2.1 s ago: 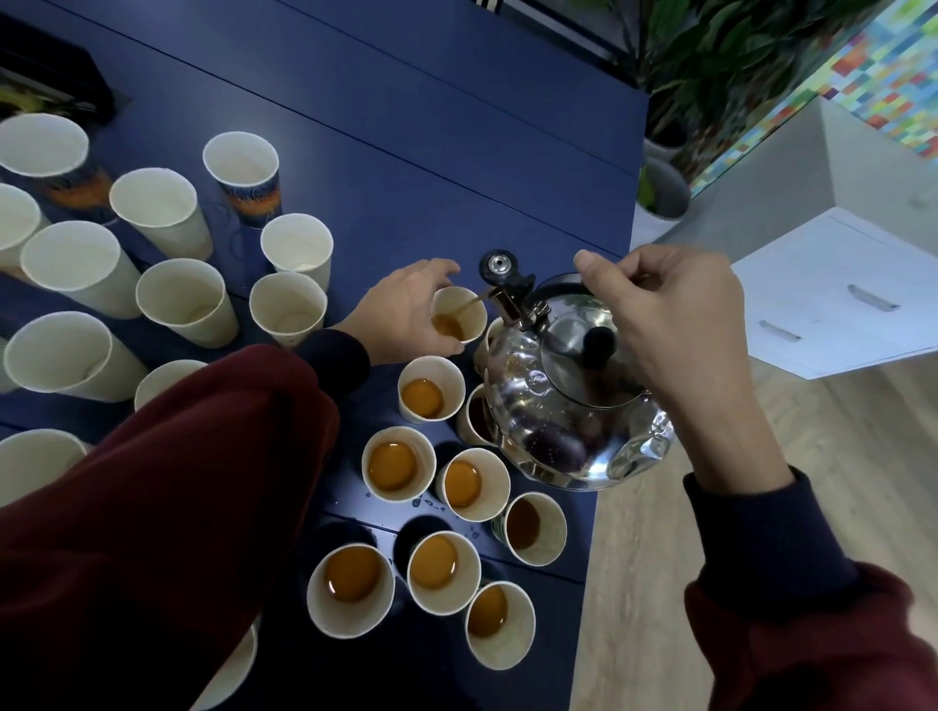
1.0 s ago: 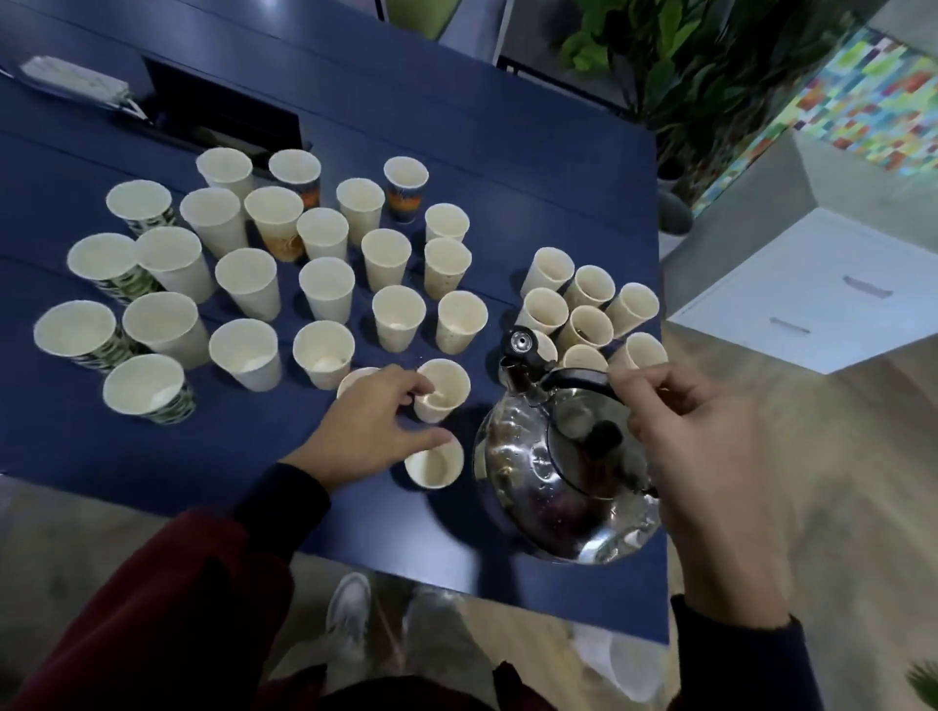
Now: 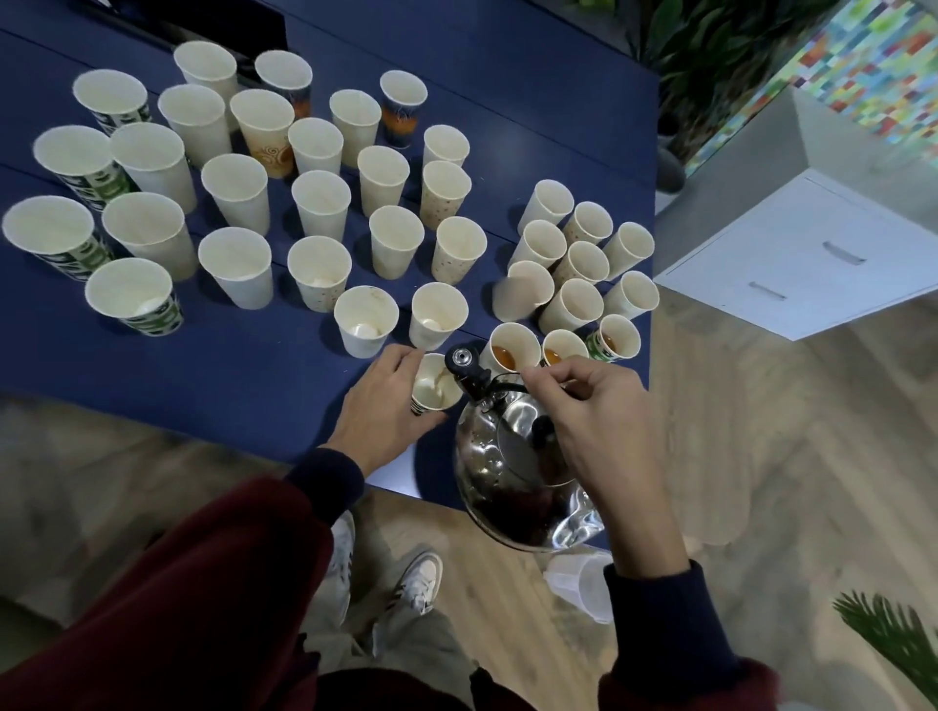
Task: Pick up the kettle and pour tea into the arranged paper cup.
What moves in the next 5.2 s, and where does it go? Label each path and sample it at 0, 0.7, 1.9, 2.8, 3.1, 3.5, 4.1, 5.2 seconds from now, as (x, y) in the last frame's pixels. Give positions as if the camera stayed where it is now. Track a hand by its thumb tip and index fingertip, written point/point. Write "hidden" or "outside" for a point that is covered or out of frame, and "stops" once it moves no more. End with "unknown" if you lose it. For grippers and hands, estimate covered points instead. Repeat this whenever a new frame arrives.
stainless steel kettle with black handle: (525, 466) (533, 471) (418, 301) (367, 240) (367, 229) (350, 224) (309, 208) (360, 252)
white paper cup: (437, 315) (437, 315) (437, 315) (437, 315) (437, 315) (411, 310) (447, 283) (456, 267)
left hand: (444, 413)/(428, 356) (443, 409)/(425, 358) (491, 185)/(482, 241) (375, 77)/(379, 135) (388, 89)/(395, 135) (364, 82)/(370, 130) (321, 75)/(326, 120) (443, 140)/(404, 176)
right hand: (532, 364)/(532, 390) (531, 363)/(535, 394) (482, 143)/(422, 221) (424, 337)/(436, 291) (426, 333)/(445, 263) (395, 326)/(410, 277) (450, 307)/(452, 270) (434, 279)/(458, 229)

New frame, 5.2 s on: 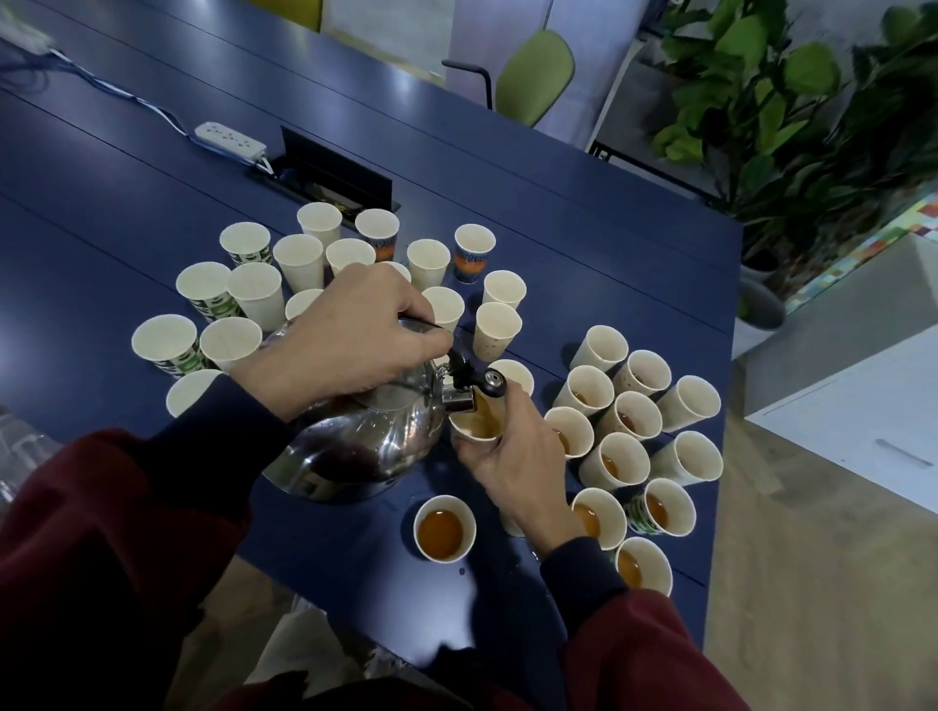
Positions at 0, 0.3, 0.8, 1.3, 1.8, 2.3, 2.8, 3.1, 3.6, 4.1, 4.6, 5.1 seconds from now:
stainless steel kettle with black handle: (359, 418) (363, 426) (360, 398) (366, 353) (379, 280) (386, 294) (382, 286) (386, 288) (390, 289) (404, 277) (399, 259) (396, 257)
white paper cup: (478, 418) (475, 429) (465, 446) stops
speckled white paper cup: (511, 378) (511, 378) (511, 378) (511, 378) (502, 367) (489, 346) (484, 337) (489, 337) (493, 339) (498, 374) (493, 387) (493, 387)
left hand: (450, 328)/(419, 347) (448, 333)/(424, 358) (414, 290)/(401, 320) (430, 238)/(414, 269) (457, 197)/(438, 220) (482, 235)/(459, 244) (468, 221)/(439, 237) (476, 228)/(460, 239) (479, 230)/(461, 240) (476, 203)/(453, 220) (463, 186)/(442, 202) (464, 190)/(437, 205)
right hand: (451, 429)/(484, 382) (449, 437)/(487, 400) (449, 459)/(484, 408) (506, 401)/(537, 373) (480, 381)/(517, 361) (465, 362)/(500, 335) (459, 353)/(500, 321) (460, 347)/(503, 321) (465, 349)/(508, 325) (475, 389)/(512, 355) (489, 334)/(532, 320) (477, 326)/(512, 310)

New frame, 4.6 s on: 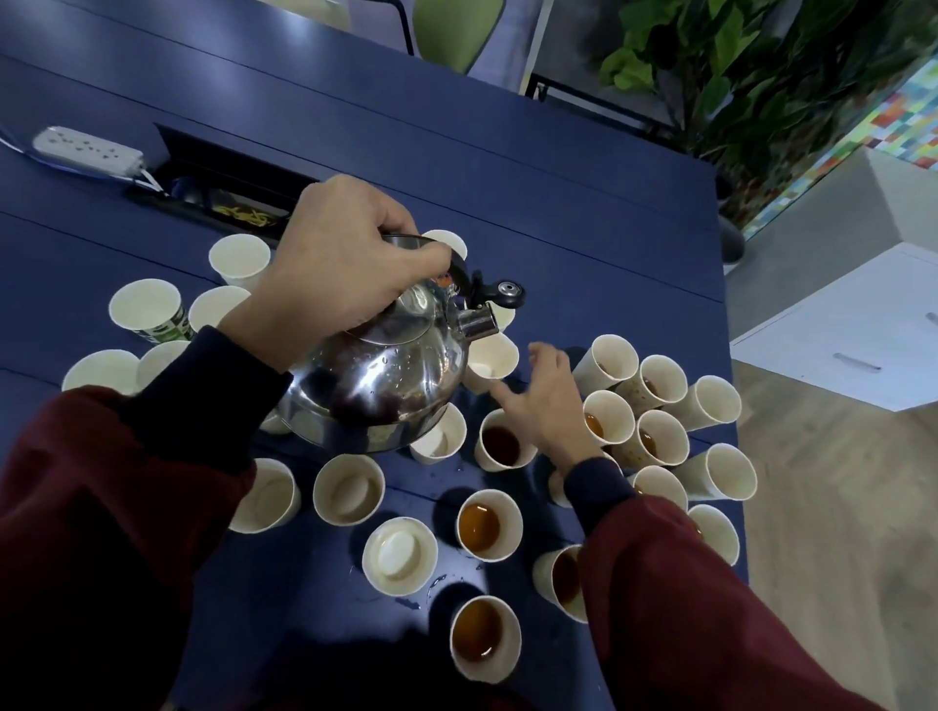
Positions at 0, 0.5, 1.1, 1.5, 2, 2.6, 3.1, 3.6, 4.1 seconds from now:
stainless steel kettle with black handle: (375, 362) (369, 356) (376, 386) (379, 382) (392, 370) (403, 360) (395, 341) (385, 329) (383, 330)
speckled white paper cup: (490, 362) (493, 354) (504, 371) (501, 368) (506, 362) (525, 362) (511, 381) stops
left hand: (446, 245)/(419, 272) (445, 247)/(411, 271) (479, 277)/(437, 285) (481, 276)/(435, 294) (483, 266)/(451, 286) (471, 252)/(450, 279) (459, 234)/(440, 261) (444, 230)/(420, 263) (443, 221)/(416, 250)
right hand: (486, 380)/(529, 349) (470, 373)/(508, 346) (477, 381)/(514, 337) (471, 378)/(513, 340) (478, 373)/(515, 339) (502, 374)/(541, 352) (486, 365)/(538, 340) (462, 340)/(485, 297) (490, 338)/(505, 283)

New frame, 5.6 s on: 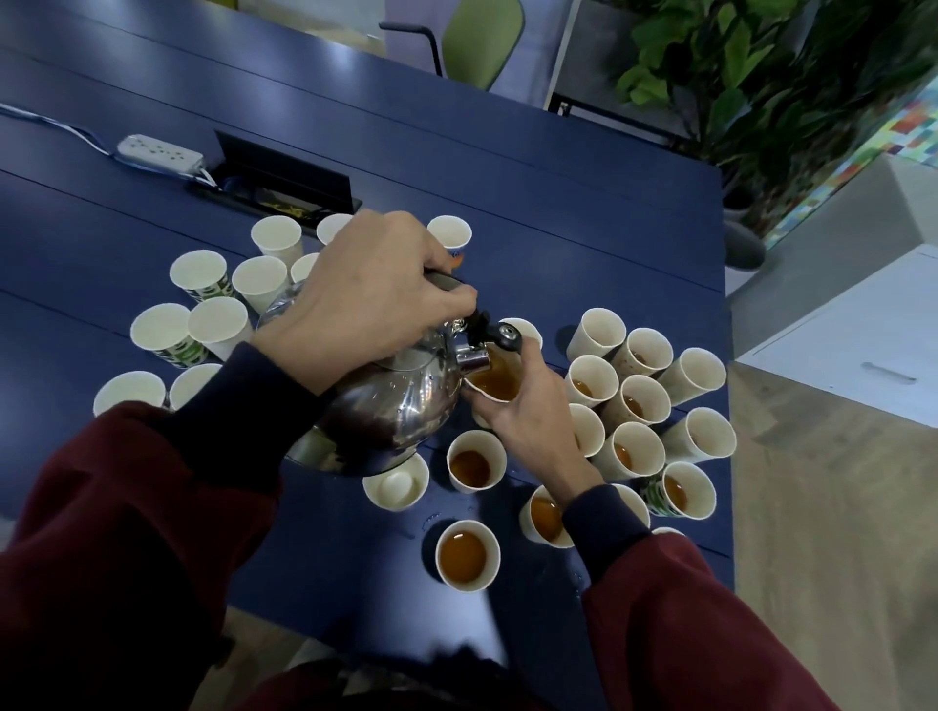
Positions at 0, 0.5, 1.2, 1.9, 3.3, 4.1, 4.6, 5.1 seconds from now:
stainless steel kettle with black handle: (374, 388) (365, 300) (386, 208) (381, 227) (549, 391) (530, 380) (550, 387) (549, 390)
white paper cup: (495, 374) (489, 299) (512, 283) hidden (526, 293) stops
white paper cup: (436, 388) (436, 388) (436, 388) (436, 388) (438, 381) (437, 360) (444, 362) (444, 367)
left hand: (467, 279)/(426, 290) (445, 179)/(401, 213) (436, 115)/(419, 150) (416, 111)/(417, 165) (433, 422)/(422, 355) (441, 383)/(430, 333) (446, 386)/(439, 336) (450, 387)/(439, 339)
right hand: (462, 385)/(494, 345) (467, 305)/(506, 283) (503, 293)/(534, 281) (419, 149)/(424, 203) (611, 280)/(627, 338) (530, 272)/(558, 319) (533, 281)/(565, 326) (527, 286)/(555, 328)

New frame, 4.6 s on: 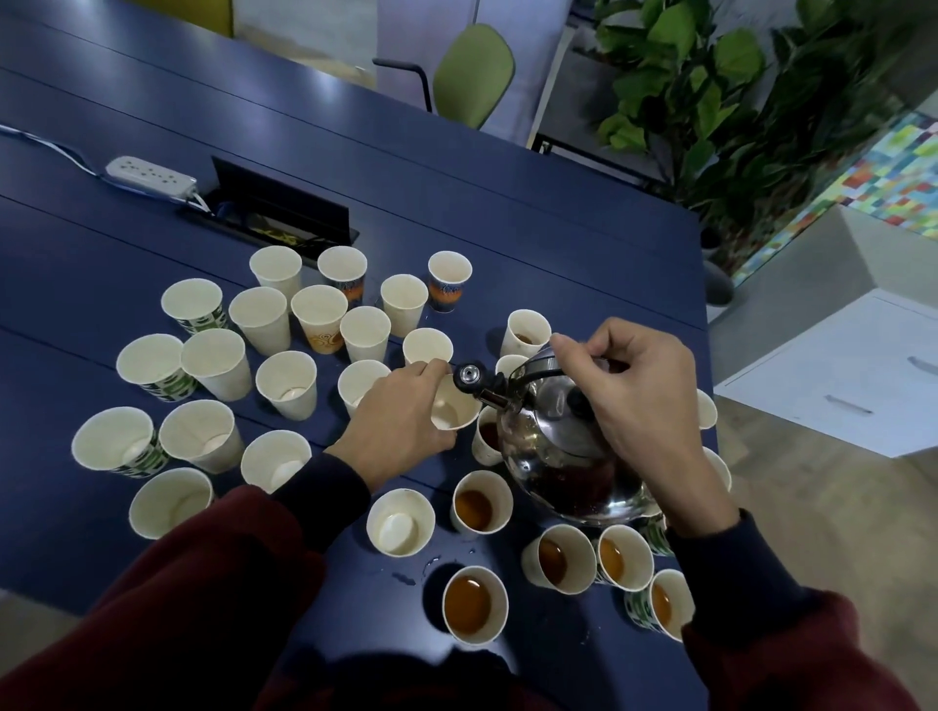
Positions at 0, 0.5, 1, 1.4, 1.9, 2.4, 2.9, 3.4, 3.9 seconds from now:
stainless steel kettle with black handle: (577, 438) (577, 441) (576, 441) (559, 438) (572, 422) (526, 366) (528, 363) (539, 376) (537, 373)
white paper cup: (453, 402) (451, 407) (451, 409) (445, 415) (444, 425) stops
white paper cup: (427, 349) (427, 349) (427, 349) (427, 349) (427, 349) (429, 348) (444, 363) (450, 362) (451, 365)
left hand: (457, 428)/(451, 376) (461, 428)/(450, 380) (462, 430)/(451, 380) (460, 435)/(438, 395) (458, 414)/(431, 370) (438, 366)/(422, 328) (449, 387)/(440, 340) (463, 385)/(449, 338) (463, 385)/(451, 342)
right hand: (560, 332)/(591, 377) (554, 337)/(581, 379) (554, 338)/(581, 380) (577, 332)/(601, 384) (610, 311)/(626, 365) (558, 267)/(577, 316) (545, 273)/(561, 313) (548, 290)/(566, 326) (544, 288)/(560, 323)

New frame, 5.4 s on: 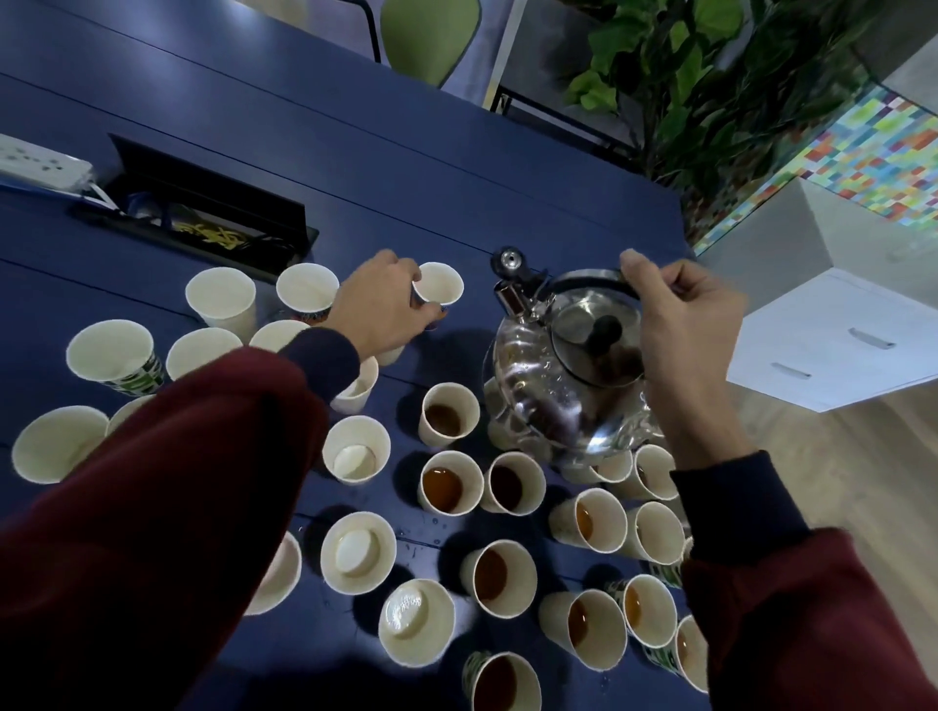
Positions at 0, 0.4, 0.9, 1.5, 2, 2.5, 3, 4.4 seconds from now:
stainless steel kettle with black handle: (575, 369) (569, 313) (588, 346) (580, 364) (577, 370) (582, 371) (588, 379) outside
blue and orange paper cup: (437, 289) (440, 286) (465, 337) (470, 345) (472, 345) (470, 343) (470, 343) (489, 599)
left hand: (437, 307)/(412, 282) (450, 325)/(425, 263) (463, 362)/(459, 318) (469, 379)/(460, 327) (472, 379)/(458, 333) (469, 373)/(451, 333) (467, 372)/(448, 332) (432, 681)/(398, 584)
right hand: (629, 247)/(649, 303) (620, 202)/(632, 250) (626, 239)/(642, 291) (588, 262)/(607, 303) (579, 269)/(600, 309) (583, 267)/(605, 311) (594, 266)/(611, 316) outside

